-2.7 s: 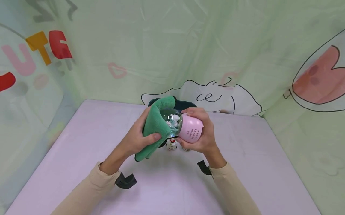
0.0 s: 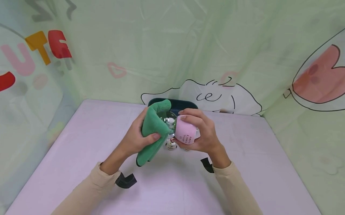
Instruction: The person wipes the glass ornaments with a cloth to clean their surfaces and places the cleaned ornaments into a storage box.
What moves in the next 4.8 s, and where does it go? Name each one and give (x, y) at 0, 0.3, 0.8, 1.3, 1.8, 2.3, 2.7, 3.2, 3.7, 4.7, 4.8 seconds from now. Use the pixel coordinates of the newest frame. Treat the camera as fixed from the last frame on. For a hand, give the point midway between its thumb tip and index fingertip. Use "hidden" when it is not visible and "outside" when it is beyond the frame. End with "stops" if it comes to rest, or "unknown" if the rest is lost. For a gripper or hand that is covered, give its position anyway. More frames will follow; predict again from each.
right hand: (187, 129) (190, 127) (190, 121) (186, 122) (184, 125) (187, 125) (190, 126) (189, 128) (186, 128) stops

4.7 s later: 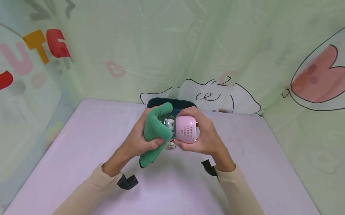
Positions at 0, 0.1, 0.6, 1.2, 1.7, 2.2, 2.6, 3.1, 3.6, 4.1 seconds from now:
left hand: (172, 122) (172, 123) (174, 128) (174, 127) (173, 125) (170, 123) (170, 123) (169, 122) (168, 120) (165, 119)
right hand: (185, 128) (185, 128) (187, 127) (187, 127) (184, 129) (187, 130) (189, 127) (192, 123) (189, 120) (186, 126)

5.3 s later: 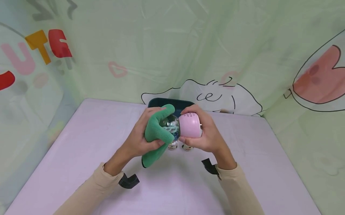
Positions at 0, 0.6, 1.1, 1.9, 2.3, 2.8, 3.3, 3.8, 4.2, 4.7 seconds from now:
left hand: (174, 124) (174, 124) (173, 124) (173, 122) (175, 124) (168, 118) (169, 117) (170, 118) stops

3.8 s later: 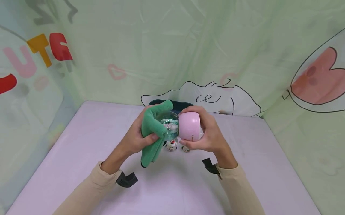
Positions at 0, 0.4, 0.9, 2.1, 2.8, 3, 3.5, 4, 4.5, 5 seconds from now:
right hand: (190, 126) (189, 127) (184, 131) (186, 130) (186, 127) (186, 127) (183, 125) (185, 128) (189, 124) (190, 120)

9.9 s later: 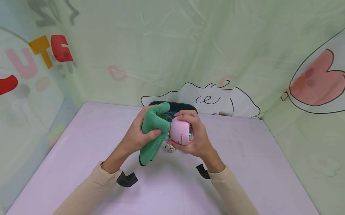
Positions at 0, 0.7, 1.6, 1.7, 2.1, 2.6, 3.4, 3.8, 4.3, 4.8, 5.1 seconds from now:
glass snow globe with pink base: (173, 129) (176, 126) (178, 124) (177, 124) (176, 125) (173, 127) (178, 125) (179, 123) (176, 126) stops
right hand: (182, 130) (184, 124) (185, 121) (185, 121) (184, 123) (183, 127) (188, 123) (189, 121) (186, 127) (185, 127) (186, 124)

